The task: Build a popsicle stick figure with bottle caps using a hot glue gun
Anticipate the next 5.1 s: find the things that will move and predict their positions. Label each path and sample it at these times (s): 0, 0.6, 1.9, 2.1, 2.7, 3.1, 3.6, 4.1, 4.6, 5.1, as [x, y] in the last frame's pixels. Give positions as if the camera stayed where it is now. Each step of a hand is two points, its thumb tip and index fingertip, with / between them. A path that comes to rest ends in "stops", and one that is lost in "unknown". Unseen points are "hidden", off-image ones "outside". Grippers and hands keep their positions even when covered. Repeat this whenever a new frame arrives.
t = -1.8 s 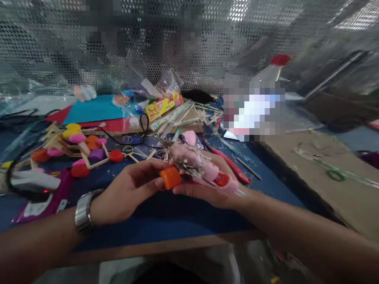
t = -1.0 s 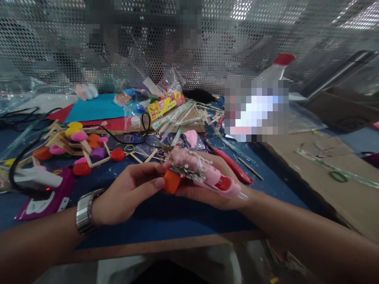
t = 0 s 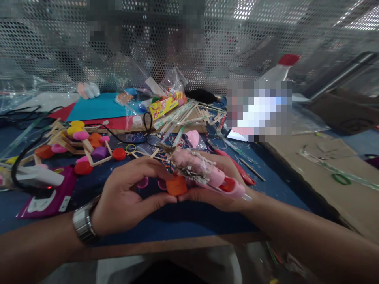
pink hot glue gun: [204, 171] [203, 172] [198, 168] [195, 165] [204, 143] [203, 141] [200, 144] [207, 141] stops
orange bottle cap wheel: [176, 185] [176, 188] [173, 178] [170, 175] [156, 158] [154, 165] [152, 164] [165, 169] stops
pink bottle cap: [142, 182] [142, 182] [142, 182] [142, 182] [142, 182] hidden hidden hidden hidden [153, 174]
pink bottle cap: [162, 185] [162, 185] [162, 185] [162, 185] [162, 185] [162, 185] [162, 185] [162, 185] [170, 195] [178, 198]
left hand: [180, 198]/[174, 182] [180, 197]/[176, 184] [176, 185]/[171, 170] [175, 183]/[169, 167] [159, 163]/[159, 152] [150, 167]/[160, 161] [147, 165]/[161, 153] [164, 182]/[155, 174] [158, 184]/[158, 186] [157, 177]/[159, 171]
right hand: [178, 203]/[180, 181] [178, 204]/[180, 183] [173, 193]/[170, 171] [172, 189]/[171, 168] [188, 149]/[181, 157] [187, 148]/[185, 157] [182, 150]/[183, 159] [196, 143]/[190, 153] [184, 151]/[190, 155] [184, 152]/[189, 152]

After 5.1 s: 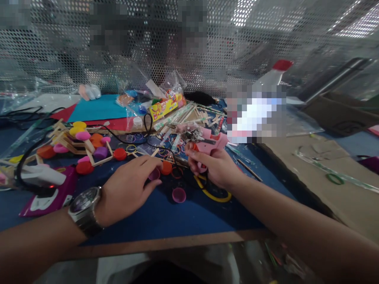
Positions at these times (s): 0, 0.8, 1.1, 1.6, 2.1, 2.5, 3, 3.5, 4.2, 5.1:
pink hot glue gun: [205, 143] [202, 155] [199, 156] [206, 143] [203, 145] [201, 147] [200, 154] stops
pink bottle cap: [154, 174] [157, 166] [152, 163] [151, 158] [153, 156] [151, 152] [154, 158] stops
left hand: [157, 176]/[159, 171] [173, 169]/[165, 164] [170, 164]/[164, 163] [155, 153]/[159, 158] [159, 156]/[157, 154] [155, 152]/[153, 148] [162, 162]/[155, 152] [164, 164]/[156, 153] [164, 166]/[156, 153] [163, 167]/[155, 153]
right hand: [184, 152]/[189, 153] [185, 166]/[181, 172] [178, 166]/[177, 168] [190, 148]/[185, 155] unknown

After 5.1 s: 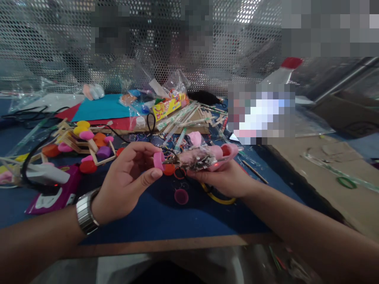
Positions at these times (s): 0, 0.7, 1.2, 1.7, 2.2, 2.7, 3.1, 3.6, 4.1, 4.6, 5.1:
left hand: [166, 167]/[159, 153] [166, 167]/[160, 153] [166, 168]/[160, 154] [167, 167]/[159, 153] [167, 166]/[159, 153] [165, 165]/[159, 153] [165, 164]/[158, 153] [164, 164]/[159, 153] [163, 162]/[159, 152] stops

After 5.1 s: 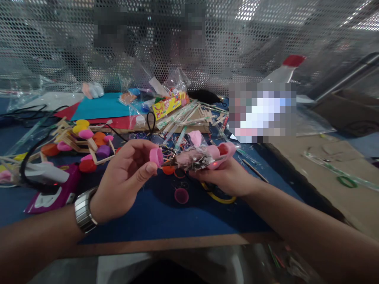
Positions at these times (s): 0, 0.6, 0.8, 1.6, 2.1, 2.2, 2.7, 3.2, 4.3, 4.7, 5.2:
right hand: [184, 176]/[178, 167] [184, 174]/[178, 166] [184, 174]/[178, 166] [185, 172]/[180, 165] [185, 171]/[182, 166] [185, 170]/[186, 168] [187, 169]/[200, 172] [188, 169]/[196, 168] [187, 166]/[189, 163] [186, 166]/[185, 161] [184, 166]/[183, 161]

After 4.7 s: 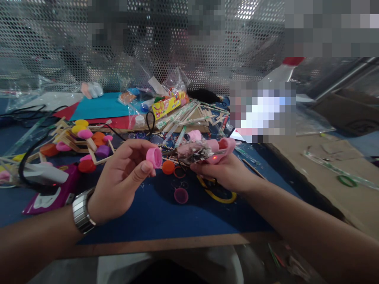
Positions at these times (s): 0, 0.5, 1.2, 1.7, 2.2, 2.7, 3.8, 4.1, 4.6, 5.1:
pink bottle cap: [154, 158] [155, 158] [156, 159] [157, 161] [158, 161] stops
left hand: [155, 160]/[156, 149] [157, 160]/[157, 151] [157, 160]/[158, 152] [159, 161]/[159, 155] [160, 161]/[160, 155] [160, 162]/[161, 156] [164, 162]/[163, 159] [165, 162]/[163, 159] [163, 162]/[163, 159] [163, 164]/[162, 158]

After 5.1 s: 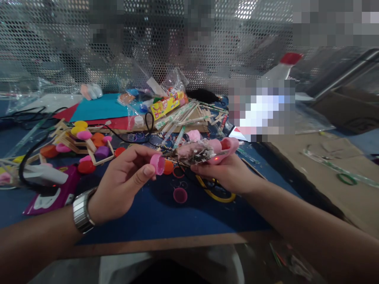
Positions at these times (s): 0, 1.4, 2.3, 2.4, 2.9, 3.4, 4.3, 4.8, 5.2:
pink hot glue gun: [204, 151] [203, 152] [186, 187] [185, 187] [203, 148] [200, 141] [193, 148] [190, 153] [187, 157]
pink bottle cap: [158, 164] [152, 160] [129, 136] [130, 135] [136, 139] [163, 164] [176, 196] [178, 199] [179, 203]
pink bottle cap: [180, 195] [180, 195] [185, 181] [185, 179] [188, 171] [186, 165] [180, 172] [180, 173] [180, 178]
left hand: [160, 164]/[160, 158] [150, 161]/[154, 152] [128, 134]/[129, 134] [126, 134]/[129, 134] [133, 138]/[136, 136] [167, 166]/[167, 158] [179, 211]/[186, 185] [181, 213]/[191, 190] [183, 220]/[190, 199]
right hand: [185, 168]/[183, 163] [187, 168]/[184, 164] [187, 211]/[168, 197] [187, 207]/[169, 199] [192, 177]/[180, 164] [186, 168]/[183, 153] [178, 187]/[180, 165] [175, 191]/[180, 172] [178, 196]/[180, 177]

